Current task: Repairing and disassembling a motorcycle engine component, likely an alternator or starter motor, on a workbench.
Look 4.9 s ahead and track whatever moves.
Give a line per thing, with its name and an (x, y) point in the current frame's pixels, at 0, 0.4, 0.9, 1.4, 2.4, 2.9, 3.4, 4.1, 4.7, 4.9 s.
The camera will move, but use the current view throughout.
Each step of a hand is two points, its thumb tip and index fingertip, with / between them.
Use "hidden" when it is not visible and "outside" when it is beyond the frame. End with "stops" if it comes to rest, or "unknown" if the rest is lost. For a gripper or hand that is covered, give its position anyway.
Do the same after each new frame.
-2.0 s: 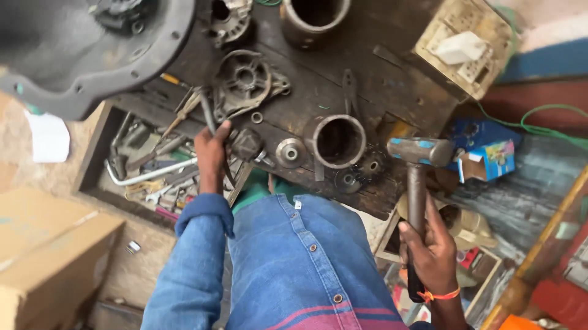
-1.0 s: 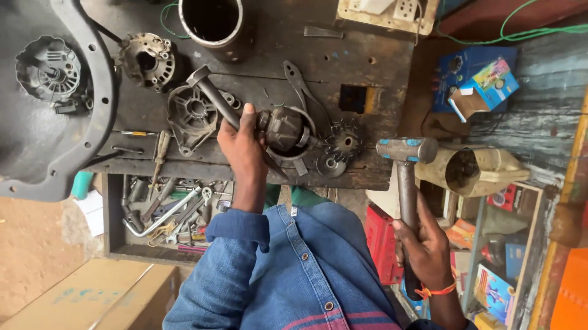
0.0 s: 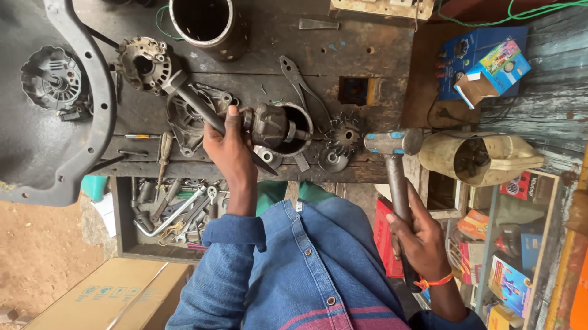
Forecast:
steel hammer with blue paint marks: (397, 183) (389, 183) (383, 184) (378, 185) (387, 184) (417, 173) (425, 149) (415, 128) (425, 113) (426, 114)
steel chisel with flat mushroomed head: (217, 123) (222, 118) (219, 119) (236, 120) (236, 122) (270, 110) (291, 103) (216, 121) (300, 157) (290, 163)
claw-pole alternator rotor with shaft: (269, 126) (272, 124) (270, 125) (286, 129) (301, 128) stops
left hand: (230, 108)/(234, 119) (236, 106)/(236, 118) (235, 106)/(236, 120) (247, 109)/(249, 120) (263, 120)/(249, 112) (278, 123)/(274, 100) (290, 111)/(280, 96) (223, 132)/(227, 115) (297, 130)/(280, 122) (291, 137)/(297, 136)
right hand: (391, 220)/(406, 180) (383, 219)/(396, 177) (378, 219)/(391, 179) (375, 220)/(386, 180) (382, 220)/(394, 180) (416, 209)/(423, 167) (436, 187)/(429, 144) (434, 169)/(421, 117) (443, 150)/(429, 101) (446, 152)/(432, 104)

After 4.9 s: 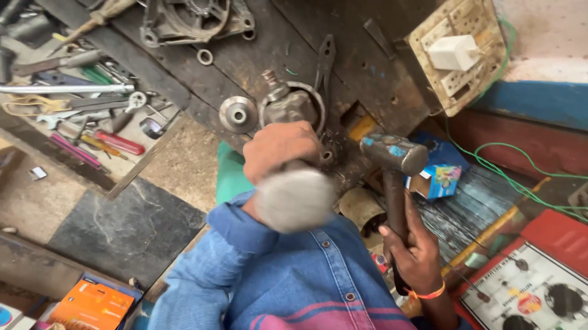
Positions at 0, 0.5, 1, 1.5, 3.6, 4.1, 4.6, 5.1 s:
steel hammer with blue paint marks: (394, 194) (386, 204) (450, 179) (426, 197) hidden hidden outside (585, 76)
steel chisel with flat mushroomed head: (294, 179) (321, 183) (311, 121) (258, 120) (287, 154) (278, 154) (259, 128) (268, 124)
left hand: (324, 160)/(319, 154) (365, 165)/(338, 149) (321, 105)/(314, 92) (291, 128)/(294, 115) (307, 164)/(298, 151) (300, 173)/(288, 144) (289, 137)/(287, 125) (294, 136)/(292, 123)
right hand: (384, 233)/(404, 191) (377, 236)/(398, 197) (424, 227)/(461, 181) (408, 232)/(446, 191) unknown

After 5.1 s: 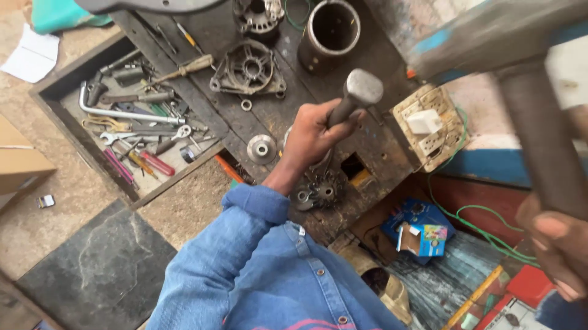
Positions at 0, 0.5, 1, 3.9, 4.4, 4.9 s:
steel hammer with blue paint marks: (533, 115) hidden hidden hidden hidden (467, 103)
steel chisel with flat mushroomed head: (342, 111) (347, 109) (349, 107) (353, 95) (355, 93) (360, 98)
left hand: (361, 118)/(356, 114) (362, 119)/(356, 115) (363, 121)/(357, 119) (372, 101)/(360, 113) (371, 103)/(354, 115) (378, 108)/(360, 120)
right hand: (541, 218)/(545, 235) (559, 197)/(552, 206) (558, 219)/(550, 204) unknown

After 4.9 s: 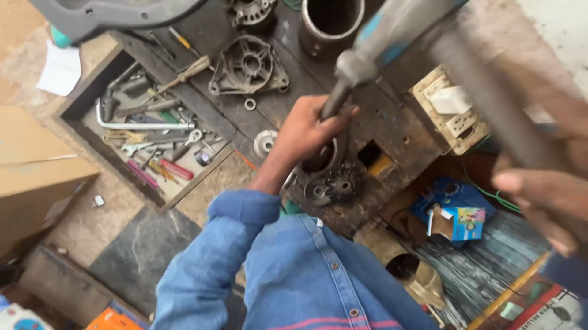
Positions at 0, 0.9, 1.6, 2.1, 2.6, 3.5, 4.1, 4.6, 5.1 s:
steel hammer with blue paint marks: (473, 82) (400, 169) (391, 171) (388, 173) (390, 171) (458, 132) (432, 87) (418, 96) (406, 104)
steel chisel with flat mushroomed head: (334, 101) (217, 84) (268, 74) (294, 77) (285, 89) (291, 101) (280, 110) (314, 115) (318, 113)
left hand: (354, 109)/(337, 123) (247, 83)/(249, 92) (282, 78)/(284, 94) (277, 69)/(301, 91) (270, 81)/(298, 108) (289, 102)/(303, 123) (299, 112)/(297, 126) (330, 119)/(330, 122) (333, 119)/(334, 118)
right hand: (556, 174)/(537, 130) (392, 198)/(406, 155) (382, 194)/(398, 164) (381, 193)/(397, 168) (381, 191)/(397, 166) (477, 196)/(476, 192) (421, 138)/(427, 95) unknown

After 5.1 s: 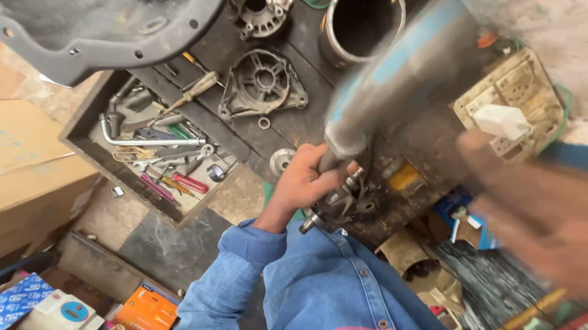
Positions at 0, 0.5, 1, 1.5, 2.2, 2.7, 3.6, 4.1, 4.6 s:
steel hammer with blue paint marks: (446, 119) (477, 153) (438, 206) (554, 196) (470, 205) (528, 173) hidden hidden hidden
steel chisel with flat mushroomed head: (331, 160) (272, 176) (364, 175) (360, 186) (358, 180) (369, 176) (384, 159) (386, 155) (374, 166)
left hand: (349, 170)/(350, 163) (286, 190)/(296, 182) (360, 184)/(366, 174) (366, 204)/(369, 187) (368, 197)/(365, 181) (370, 192)/(372, 174) (376, 171)/(361, 160) (389, 174)/(385, 161) (380, 178)/(372, 171)
right hand: (512, 207)/(506, 160) (462, 212)/(500, 153) (428, 248)/(452, 204) (498, 249)/(568, 199) (505, 268)/(508, 226) (494, 273)/(499, 230) (497, 269)/(506, 220) (492, 276)/(507, 227) unknown

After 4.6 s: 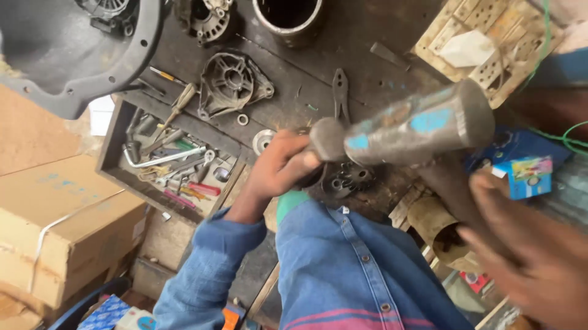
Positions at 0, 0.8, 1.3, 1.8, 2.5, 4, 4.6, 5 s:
steel hammer with blue paint marks: hidden (439, 186) (457, 174) (443, 157) (369, 68) (242, 125) stops
steel chisel with flat mushroomed head: (317, 149) (316, 156) (291, 154) (302, 159) (180, 201) hidden hidden hidden
claw-pole alternator rotor with shaft: hidden hidden hidden hidden (291, 186) (226, 147) (242, 144) (242, 138)
left hand: (317, 159)/(324, 155) (312, 168)/(315, 161) (300, 163)/(310, 154) (306, 166)/(314, 148) (208, 185)/(205, 172) (245, 150)/(231, 117) (267, 153)/(264, 118) (267, 153)/(262, 119)

